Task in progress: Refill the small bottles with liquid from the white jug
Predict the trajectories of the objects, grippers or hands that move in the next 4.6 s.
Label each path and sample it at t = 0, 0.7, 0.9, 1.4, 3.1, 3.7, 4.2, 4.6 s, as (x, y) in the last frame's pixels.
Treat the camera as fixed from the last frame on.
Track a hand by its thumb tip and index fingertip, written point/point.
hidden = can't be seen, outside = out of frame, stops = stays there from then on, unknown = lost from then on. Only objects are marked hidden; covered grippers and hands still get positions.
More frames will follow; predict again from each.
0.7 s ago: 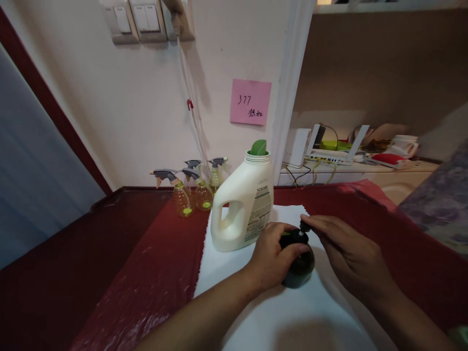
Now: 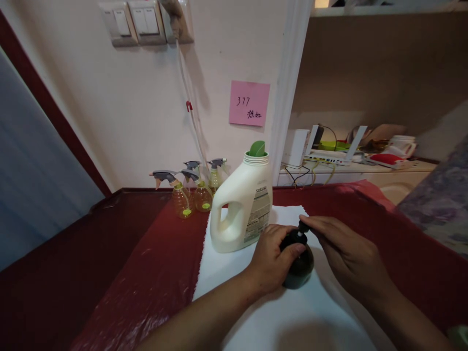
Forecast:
dark green pump bottle: (297, 261) (288, 257) (288, 253) (324, 221) (337, 205) stops
clear yellow-green spray bottle: (182, 201) (182, 201) (182, 201) (182, 201) (182, 201) (182, 201) (177, 197) (173, 201)
left hand: (306, 248)/(303, 234) (265, 206)/(271, 207) (254, 195)/(261, 198) (197, 168)/(206, 167) unknown
right hand: (318, 233)/(298, 221) (298, 272)/(299, 221) (281, 277)/(285, 229) (315, 220)/(329, 201) unknown

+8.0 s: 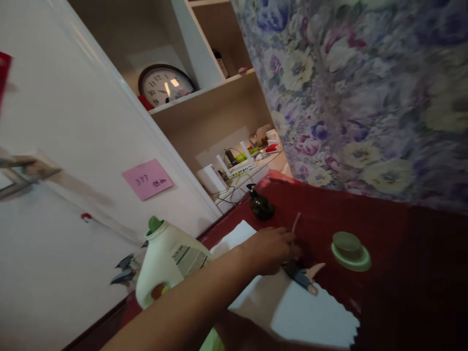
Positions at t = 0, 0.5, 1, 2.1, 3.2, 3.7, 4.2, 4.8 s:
white jug with green spout: (173, 261) (173, 261) (180, 284) outside outside outside outside outside
clear yellow-green spray bottle: (212, 341) (223, 306) (231, 294) (230, 296) (227, 300) stops
left hand: (284, 262)/(299, 258) (142, 276)/(141, 263) (169, 287)/(164, 287) outside/(98, 341) outside/(124, 324) outside/(119, 326) outside/(118, 329) outside/(119, 328)
right hand: outside/(195, 334) (225, 341)/(222, 276) (226, 323)/(233, 268) (231, 323)/(230, 272) (230, 327)/(224, 274) stops

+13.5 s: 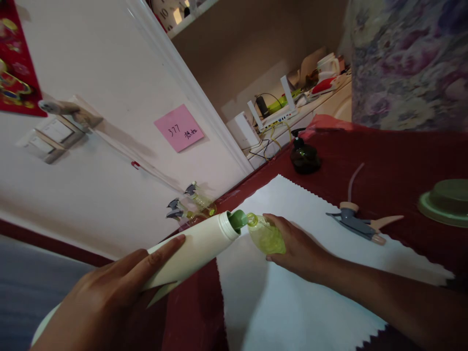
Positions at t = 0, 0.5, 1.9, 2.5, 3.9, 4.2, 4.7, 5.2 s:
white jug with green spout: (169, 266) (169, 266) (168, 267) (168, 267) (187, 275) (181, 268) (211, 220) (216, 219)
left hand: (152, 278)/(177, 242) (149, 280)/(177, 244) (151, 278)/(178, 242) (153, 282)/(178, 243) (179, 281)/(187, 248) (170, 260)/(163, 232) (195, 226)/(178, 213) (201, 225)/(184, 215)

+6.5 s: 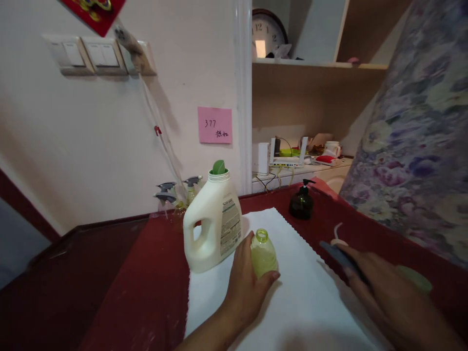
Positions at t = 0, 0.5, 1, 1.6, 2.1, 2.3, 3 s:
grey trigger spray head with tube: (342, 259) (318, 242) (285, 219) (259, 229) (259, 229) (260, 228) (262, 226)

